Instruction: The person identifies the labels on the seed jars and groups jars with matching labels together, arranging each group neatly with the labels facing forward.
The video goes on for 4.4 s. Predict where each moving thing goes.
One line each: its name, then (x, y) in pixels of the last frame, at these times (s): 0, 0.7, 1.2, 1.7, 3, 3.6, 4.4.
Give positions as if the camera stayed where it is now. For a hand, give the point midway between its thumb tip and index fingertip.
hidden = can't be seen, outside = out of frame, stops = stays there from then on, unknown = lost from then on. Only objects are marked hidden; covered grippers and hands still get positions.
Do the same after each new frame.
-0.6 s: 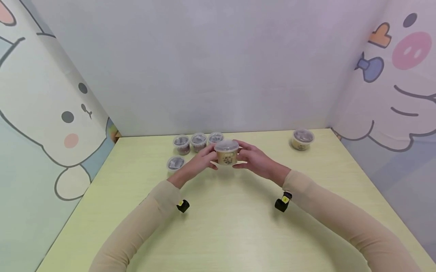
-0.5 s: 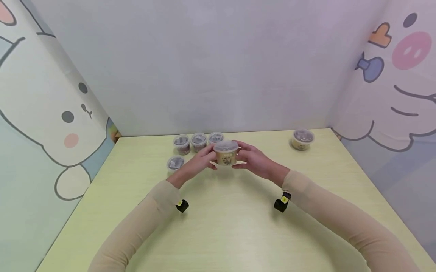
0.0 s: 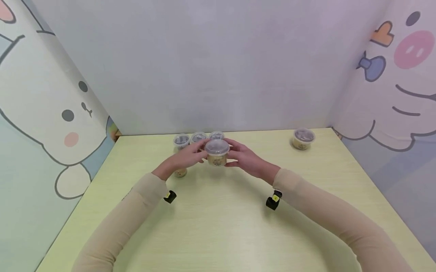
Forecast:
clear jar of yellow seeds: (217, 152) (204, 162) (199, 163) stops
left hand: (211, 146) (198, 156) (191, 158) (189, 160) (189, 160) (232, 156) (294, 144)
right hand: (222, 147) (207, 158) (203, 159) (199, 158) (201, 157) (261, 138) (319, 132)

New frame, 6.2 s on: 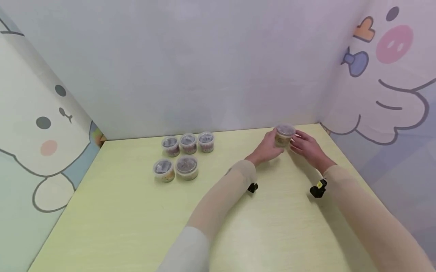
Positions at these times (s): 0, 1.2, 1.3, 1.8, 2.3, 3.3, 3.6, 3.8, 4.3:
clear jar of yellow seeds: (284, 135) (231, 140) (228, 145) (214, 153) (212, 155) (210, 155) (210, 154) (210, 152) (213, 151)
left hand: (283, 138) (224, 133) (220, 135) (208, 144) (205, 144) (206, 144) stops
right hand: (296, 134) (239, 140) (234, 141) (220, 147) (220, 147) (220, 147) (221, 145) stops

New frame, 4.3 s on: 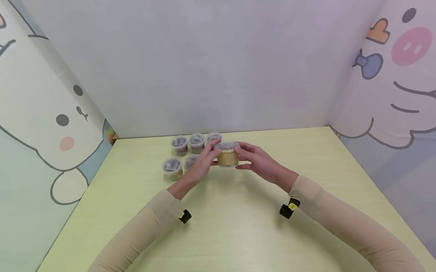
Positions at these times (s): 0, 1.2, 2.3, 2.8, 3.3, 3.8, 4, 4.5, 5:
clear jar of yellow seeds: (228, 154) (227, 151) (227, 150) (226, 150) (221, 156) (218, 163) stops
left hand: (220, 144) (218, 143) (217, 143) (217, 145) (214, 155) (211, 161) stops
right hand: (235, 147) (237, 142) (234, 146) (234, 145) (226, 154) (222, 158) stops

